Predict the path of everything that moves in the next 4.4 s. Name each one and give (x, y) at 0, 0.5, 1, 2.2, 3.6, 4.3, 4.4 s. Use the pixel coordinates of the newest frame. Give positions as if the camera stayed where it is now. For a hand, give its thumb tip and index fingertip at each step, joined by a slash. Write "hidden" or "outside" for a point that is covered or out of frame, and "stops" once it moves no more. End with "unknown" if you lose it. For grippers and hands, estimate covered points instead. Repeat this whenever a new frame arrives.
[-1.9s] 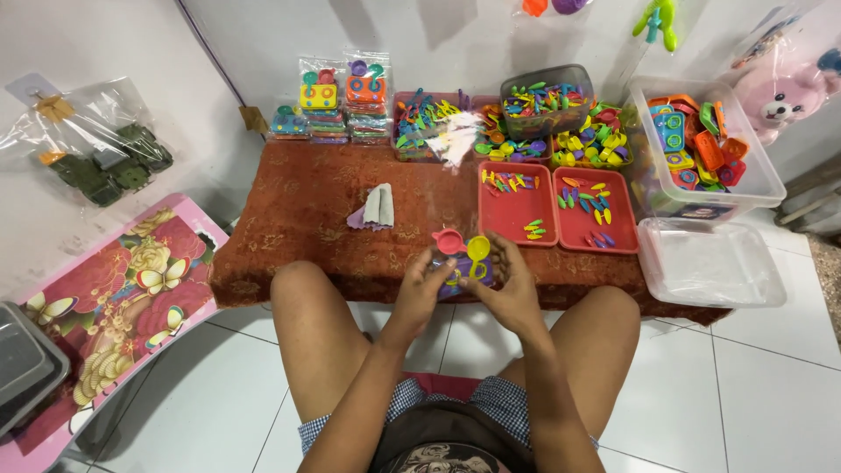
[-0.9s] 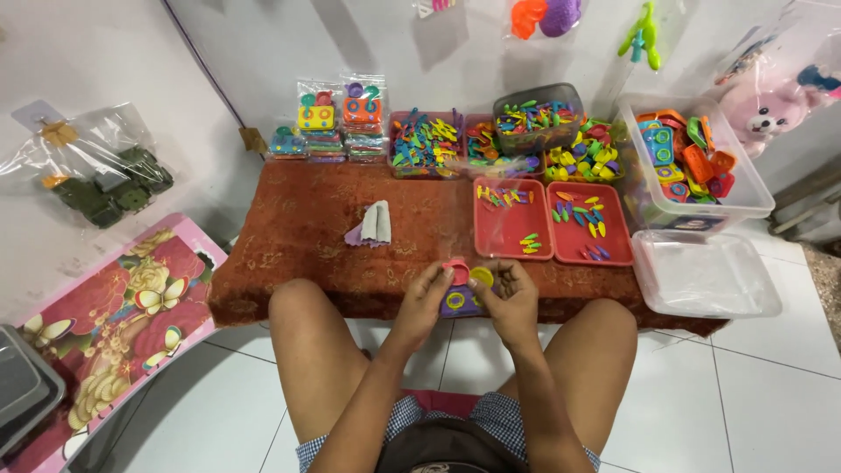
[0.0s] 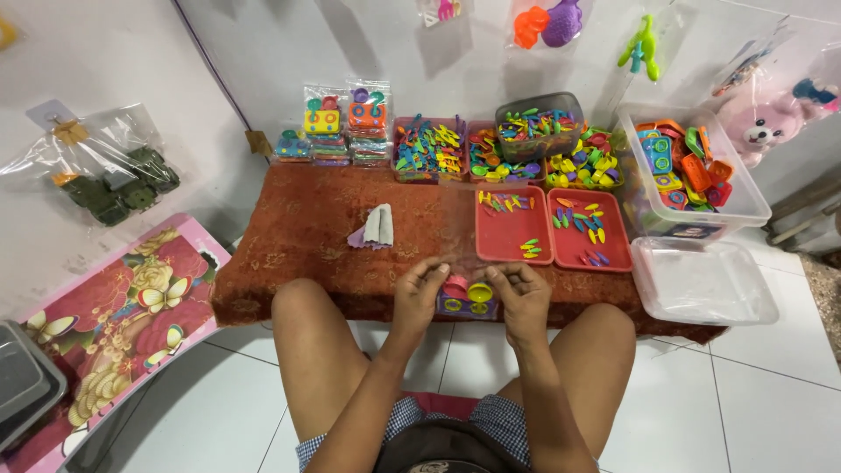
clear bag with purple toy stove set: (468, 296) (466, 292) (465, 279) (450, 251) (272, 122) (284, 124) (283, 129)
left hand: (448, 266)/(455, 258) (448, 263)/(452, 252) (438, 258)/(435, 249) (441, 244)/(426, 223) (255, 122)/(252, 119) (268, 127)/(260, 127) (271, 130)/(252, 118)
right hand: (482, 273)/(488, 263) (494, 266)/(498, 258) (503, 259)/(510, 253) (465, 254)/(478, 220) (419, 255)/(425, 237) stops

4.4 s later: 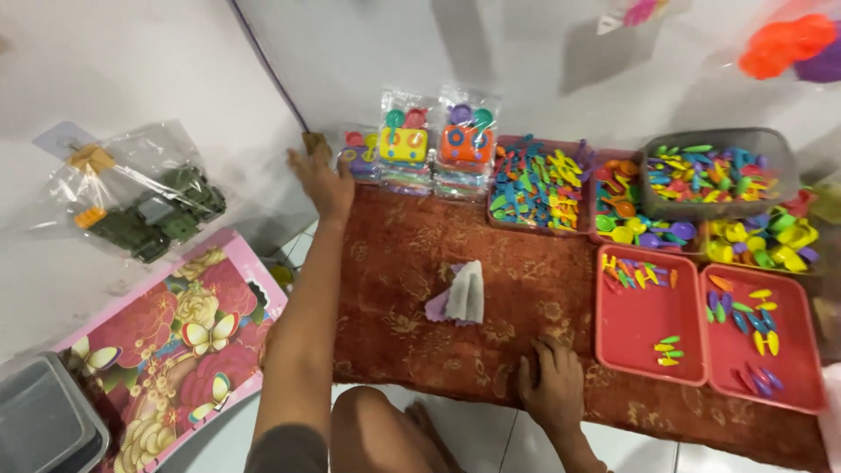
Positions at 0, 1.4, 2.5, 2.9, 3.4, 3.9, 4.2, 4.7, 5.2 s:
purple and white cloth: (459, 296) (471, 314) (453, 339) (466, 359) (467, 349) (467, 349) (467, 349) (467, 349) (470, 339)
empty clear plastic bag: hidden hidden hidden outside outside (613, 416) (574, 404) (700, 373) outside
left hand: (345, 161)/(324, 147) (494, 357)/(492, 338) (502, 389)/(511, 339) (590, 415)/(600, 363) outside (604, 420)/(609, 401) (558, 396)/(565, 388) (688, 395)/(694, 383) (515, 369)/(501, 334)
right hand: (525, 361)/(534, 341) (626, 445)/(614, 419) outside outside outside/(776, 427) outside outside (736, 429)/(753, 344) outside

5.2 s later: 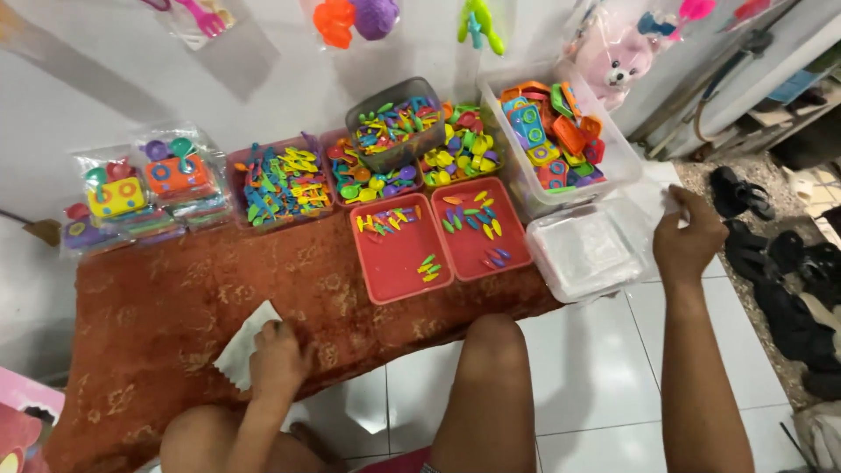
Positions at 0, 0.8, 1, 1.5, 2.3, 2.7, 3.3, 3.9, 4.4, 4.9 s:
purple and white cloth: (250, 344) (277, 325) (295, 322) (319, 335) (324, 335) (322, 370) (356, 410) (357, 418) (343, 424) (367, 424)
red toy stove: hidden hidden hidden hidden (477, 226) (320, 356) (345, 400) (352, 424) (344, 422) (334, 420)
left hand: (310, 348)/(287, 325) (251, 336)/(257, 339) (267, 348)/(265, 324) (315, 343)/(295, 337) (309, 359)/(311, 328) (304, 367)/(313, 356) (330, 413)/(324, 400) (348, 422)/(345, 400) (346, 445)/(334, 390) (368, 472)/(364, 398)
right hand: (677, 207)/(675, 188) (560, 168)/(573, 158) (545, 174)/(566, 165) (536, 180)/(556, 171) (469, 227)/(476, 220) (351, 399)/(351, 357) (375, 405)/(361, 382) (376, 406)/(369, 391) (369, 428)/(349, 390) (372, 410)/(345, 407)

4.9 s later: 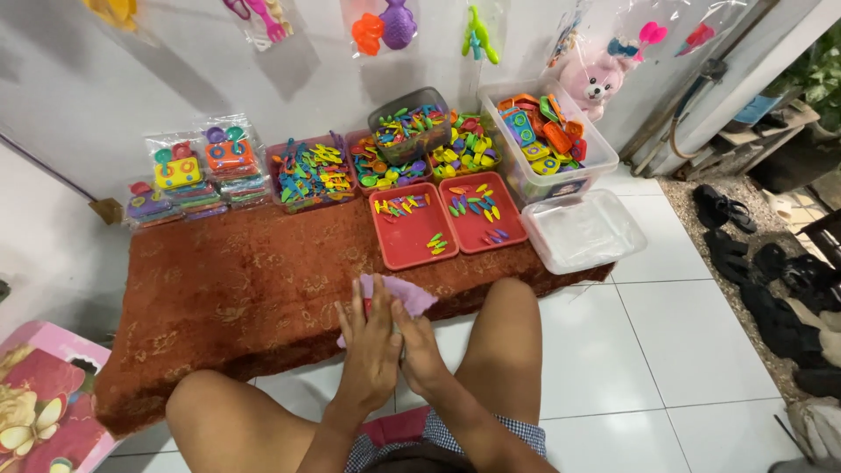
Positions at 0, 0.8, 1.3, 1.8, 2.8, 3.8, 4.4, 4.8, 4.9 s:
purple and white cloth: (397, 298) (348, 317) (357, 310) (346, 314) (343, 318) (329, 312) (350, 313) (344, 313) (343, 318)
red toy stove: (368, 306) (353, 329) (346, 342) hidden hidden hidden (331, 335) (314, 334) (308, 334)
left hand: (398, 332)/(393, 286) (315, 322)/(341, 301) (330, 332)/(349, 303) (311, 323)/(342, 307) (316, 306)/(320, 275) (291, 319)/(316, 310) (296, 326)/(342, 310) (335, 326)/(329, 305) (326, 322)/(320, 299)
right hand: (397, 308)/(374, 308) (355, 357)/(340, 330) (360, 346)/(346, 312) (357, 358)/(337, 326) (348, 362)/(331, 326) (333, 359)/(313, 322) (341, 359)/(330, 319) (359, 359)/(359, 349) (406, 393)/(399, 362)

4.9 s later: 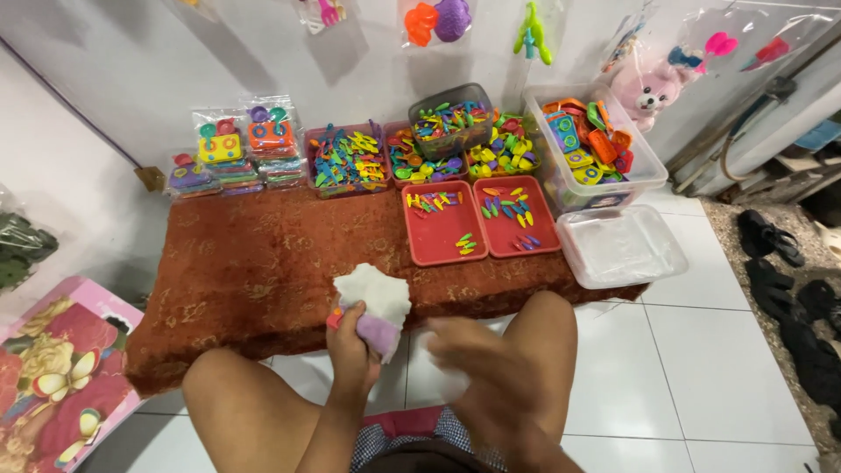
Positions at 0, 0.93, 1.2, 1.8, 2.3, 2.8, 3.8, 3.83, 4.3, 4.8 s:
purple and white cloth: (374, 307) (397, 311) (389, 309) (392, 307) (388, 306) (409, 294) (397, 300) (398, 299) (392, 297) (413, 316)
red toy stove: (339, 319) (360, 319) (364, 321) (372, 325) (383, 322) (396, 320) (387, 332) (389, 333) (373, 318) (356, 302)
left hand: (359, 309)/(353, 286) (381, 312)/(380, 285) (357, 308)/(388, 317) (347, 309)/(388, 302) (343, 298)/(379, 284) (373, 300)/(396, 287) (372, 311)/(402, 299) (373, 311)/(402, 300) (391, 318)/(404, 299) (352, 296)/(338, 269)
right hand: (444, 395)/(441, 364) (385, 356)/(388, 303) (387, 345)/(379, 311) (391, 335)/(383, 300) (391, 347)/(376, 310) (416, 304)/(399, 282) (394, 326)/(383, 293) (393, 327)/(383, 293) (400, 318)/(394, 284) (455, 306)/(433, 293)

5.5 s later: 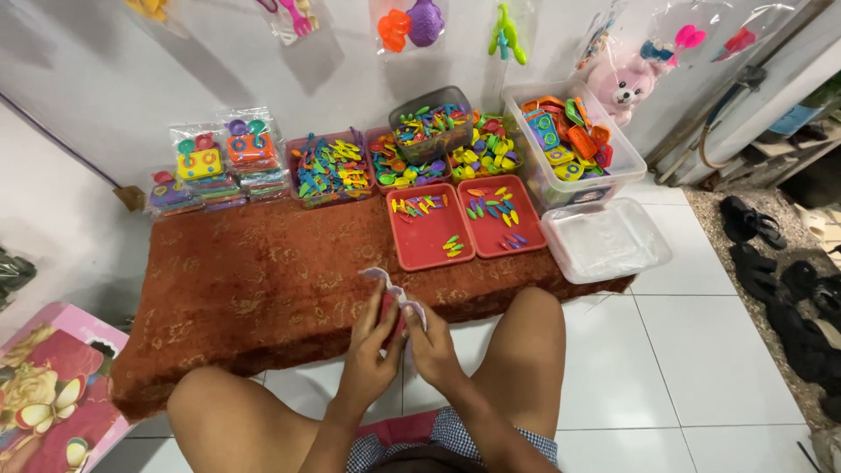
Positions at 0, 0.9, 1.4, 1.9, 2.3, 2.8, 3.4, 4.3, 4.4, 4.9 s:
purple and white cloth: (401, 305) (393, 308) (387, 304) (384, 312) (388, 301) (373, 308) (376, 300) (383, 300) (380, 307) (390, 316)
red toy stove: (389, 315) (383, 310) (378, 324) (367, 336) (367, 336) (351, 333) (365, 326) (368, 330) (361, 335) (369, 338)
left hand: (405, 334)/(402, 298) (389, 339)/(381, 288) (368, 320)/(387, 320) (351, 314)/(372, 308) (351, 323)/(370, 319) (336, 313)/(358, 297) (348, 315)/(378, 305) (352, 326)/(372, 312) (340, 320)/(364, 312) (349, 326)/(369, 311)
right hand: (407, 312)/(393, 303) (393, 338)/(397, 295) (387, 340)/(378, 319) (385, 352)/(374, 318) (384, 341)/(371, 310) (383, 356)/(367, 325) (380, 345)/(366, 309) (383, 340)/(371, 302) (382, 354)/(366, 316) (386, 350)/(374, 315)

